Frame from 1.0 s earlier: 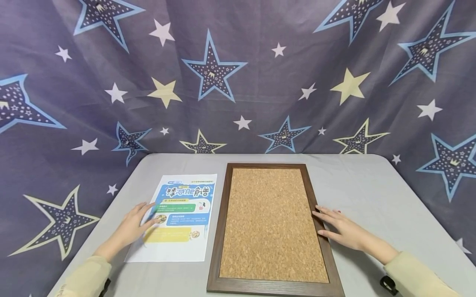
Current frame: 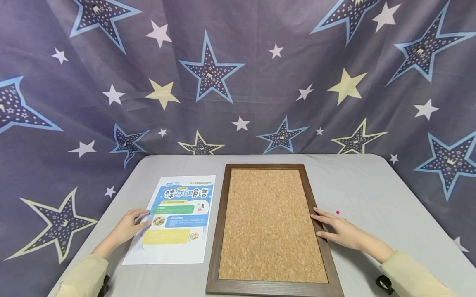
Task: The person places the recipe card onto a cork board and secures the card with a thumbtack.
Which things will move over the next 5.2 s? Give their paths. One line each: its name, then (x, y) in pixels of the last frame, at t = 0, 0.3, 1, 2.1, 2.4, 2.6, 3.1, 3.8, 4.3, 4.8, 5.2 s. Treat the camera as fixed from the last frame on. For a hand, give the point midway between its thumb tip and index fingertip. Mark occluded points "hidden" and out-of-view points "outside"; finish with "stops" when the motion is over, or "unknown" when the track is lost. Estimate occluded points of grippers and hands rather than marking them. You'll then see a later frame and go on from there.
colorful printed recipe card: (177, 216) (177, 216) (177, 216) (175, 214) (173, 208) (180, 205) (204, 202) (233, 202) (246, 204) (261, 210) (265, 213)
left hand: (146, 217) (147, 219) (146, 220) (140, 215) (140, 212) (146, 210) (170, 206) (195, 205) (209, 207) (222, 209) (227, 212)

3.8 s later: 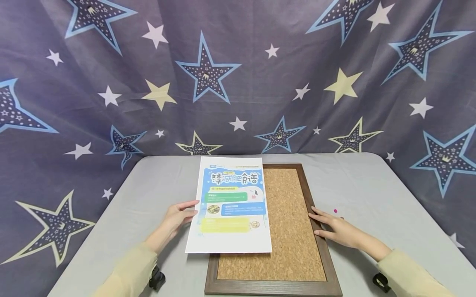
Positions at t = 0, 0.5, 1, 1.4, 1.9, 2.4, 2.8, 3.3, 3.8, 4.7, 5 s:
colorful printed recipe card: (231, 202) (244, 204) (259, 209) (263, 213) (266, 215) stops
left hand: (193, 206) (207, 207) (220, 210) (225, 212) (228, 215) stops
right hand: (305, 222) (306, 222) (306, 222) (306, 222) (305, 223) (306, 222) (305, 222) (306, 222) (306, 222) (310, 217) (317, 210)

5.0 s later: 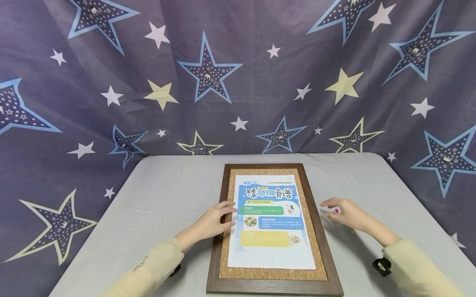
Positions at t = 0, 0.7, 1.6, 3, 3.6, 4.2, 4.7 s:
pink thumbtack: (337, 210) (337, 210) (337, 210) (324, 203) (302, 193) (281, 185) (263, 184)
right hand: (318, 209) (327, 205) (331, 210) (319, 203) (298, 191) (277, 185) (259, 184)

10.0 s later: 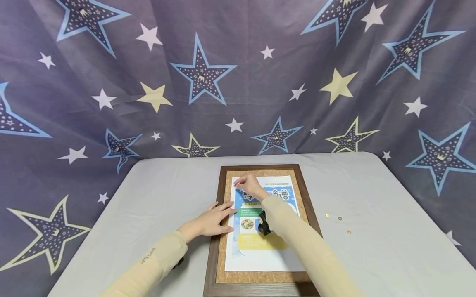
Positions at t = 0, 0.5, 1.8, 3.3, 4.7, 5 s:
right hand: (229, 184) (235, 185) (273, 195) (326, 212) (332, 219) (332, 219)

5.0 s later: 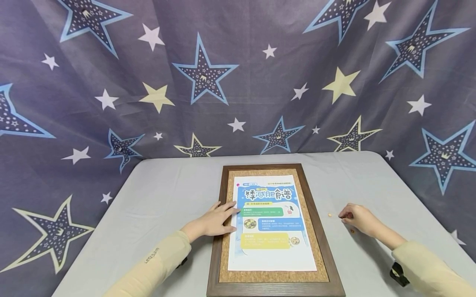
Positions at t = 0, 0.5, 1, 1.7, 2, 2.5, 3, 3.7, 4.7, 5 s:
dark metal thumbtack: (341, 218) (341, 218) (341, 217) (333, 207) (326, 202) (314, 195) (306, 188) (297, 184) (293, 182) (293, 182)
right hand: (335, 219) (335, 219) (336, 218) (327, 206) (320, 201) (309, 194) (300, 187) (292, 182) stops

